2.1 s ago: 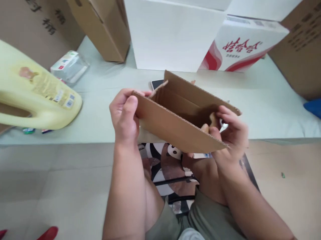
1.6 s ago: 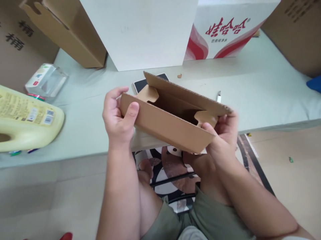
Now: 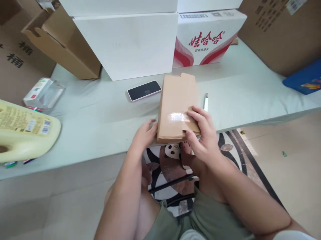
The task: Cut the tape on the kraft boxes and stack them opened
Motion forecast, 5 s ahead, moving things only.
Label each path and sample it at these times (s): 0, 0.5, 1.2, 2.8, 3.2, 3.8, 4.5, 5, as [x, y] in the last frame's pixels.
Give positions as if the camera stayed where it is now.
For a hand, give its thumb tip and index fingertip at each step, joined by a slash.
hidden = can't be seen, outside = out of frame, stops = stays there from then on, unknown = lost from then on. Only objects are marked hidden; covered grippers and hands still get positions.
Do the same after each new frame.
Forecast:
small kraft cardboard box: [177, 108] [177, 105] [178, 105] [177, 100] [179, 100] [186, 104] stops
white utility knife: [206, 103] [206, 103] hidden [217, 128] [221, 127] [229, 127] [232, 131] [240, 142]
left hand: [159, 121]/[158, 120] [167, 127]/[170, 116] [169, 127]/[172, 115] [179, 132]/[170, 110] [180, 133]/[172, 111] [182, 137]/[178, 114] stops
right hand: [185, 130]/[185, 111] [199, 115]/[201, 104] unknown

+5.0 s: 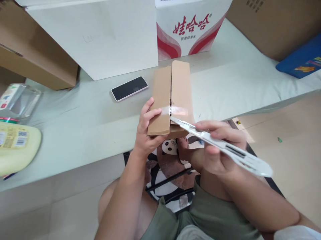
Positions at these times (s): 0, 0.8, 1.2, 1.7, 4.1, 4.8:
small kraft cardboard box: [171, 100] [153, 95] [158, 100] [171, 98] [142, 109] [294, 65]
white utility knife: [222, 146] [192, 115] hidden hidden hidden [192, 116]
left hand: [167, 137]/[161, 111] [111, 113]/[122, 102] [123, 114]/[122, 114] [139, 113]/[140, 110] unknown
right hand: [205, 150]/[203, 136] [189, 124]/[183, 111] [188, 114]/[185, 100] [182, 117]/[187, 102] [184, 121]/[185, 121] [290, 96]/[310, 100]

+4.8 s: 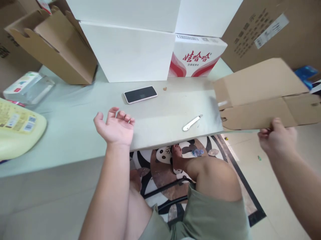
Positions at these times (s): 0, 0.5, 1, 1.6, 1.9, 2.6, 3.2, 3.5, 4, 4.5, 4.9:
small kraft cardboard box: [266, 97] [222, 64] hidden hidden hidden hidden hidden hidden hidden hidden hidden
small kraft cardboard box: [58, 50] [58, 50] [58, 50] [58, 50] [66, 57] [151, 123] [162, 120] [160, 124] [161, 124] [152, 111] [170, 117]
left hand: [98, 112]/[115, 110] [106, 106]/[120, 109] [74, 115]/[95, 117] [55, 125]/[58, 124] [59, 120]/[62, 122] [69, 118]/[90, 116] [124, 106]/[127, 115] [130, 106]/[128, 108] [134, 108]/[138, 107] [100, 101]/[113, 105] [140, 111]/[142, 123]
right hand: [265, 117]/[278, 121] [230, 97]/[232, 93] [185, 98]/[184, 95] [51, 75]/[33, 67] [64, 61]/[66, 66] [180, 125]/[174, 121] [183, 127]/[202, 109] [186, 126]/[192, 116] [195, 127]/[183, 125] [180, 133]/[183, 108] [189, 123]/[209, 104]

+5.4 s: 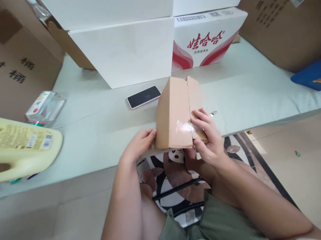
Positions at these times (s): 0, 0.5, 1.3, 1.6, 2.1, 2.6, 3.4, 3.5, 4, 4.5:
small kraft cardboard box: [180, 112] [180, 111] [177, 112] [181, 114] [184, 112] [186, 109] stops
white utility knife: [213, 114] [213, 114] [201, 118] [214, 119] [222, 163] [211, 161] [203, 168] [204, 173] [203, 175] [217, 166]
left hand: [160, 127]/[159, 135] [167, 145]/[165, 114] [155, 138]/[153, 114] [157, 136]/[157, 114] [172, 141]/[177, 127] [178, 143]/[179, 127] [181, 143]/[180, 128] stops
right hand: [191, 141]/[190, 120] [183, 145]/[185, 122] [197, 126]/[197, 124] [208, 122]/[212, 119] [210, 155]/[214, 162] [203, 151]/[206, 163] [194, 154]/[191, 160] [192, 153]/[186, 155] [193, 153]/[190, 159] [202, 154]/[199, 159]

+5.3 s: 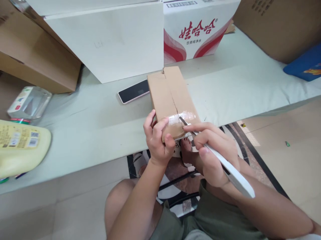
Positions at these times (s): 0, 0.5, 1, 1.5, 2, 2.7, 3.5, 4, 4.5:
small kraft cardboard box: [171, 100] [170, 100] [171, 99] [171, 99] [171, 98] [163, 99] [148, 105] [146, 102] [148, 104]
white utility knife: [218, 159] hidden hidden hidden hidden [204, 108] [208, 105] stops
left hand: [169, 135]/[169, 120] [168, 134]/[168, 120] [168, 134]/[168, 119] [167, 134]/[167, 118] [159, 130]/[163, 115] [149, 129]/[153, 115] [110, 120]/[116, 121] [119, 126]/[113, 129] [120, 128]/[114, 127]
right hand: [198, 145]/[199, 156] [193, 139]/[191, 149] [189, 135]/[185, 144] [186, 140]/[187, 146] [193, 132]/[196, 131] [196, 119]/[200, 102] [188, 121]/[182, 108] unknown

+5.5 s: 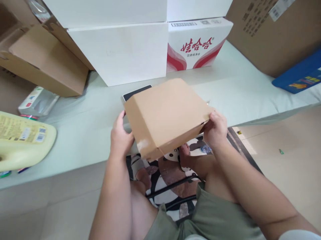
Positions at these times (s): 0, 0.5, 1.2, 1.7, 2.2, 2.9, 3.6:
small kraft cardboard box: [168, 117] [153, 122] [148, 133] [165, 133] [163, 147] [163, 140] [148, 108]
left hand: [138, 127]/[129, 115] [118, 119]/[119, 124] [101, 113]/[122, 111] [133, 123]/[137, 121] [147, 130]/[149, 128] [136, 120]/[136, 118] [106, 115]/[109, 115]
right hand: [209, 112]/[206, 118] [199, 111]/[198, 117] [182, 123]/[187, 126] [197, 119]/[189, 115] [190, 114]/[188, 115] [188, 114]/[186, 121] [176, 128]/[175, 124]

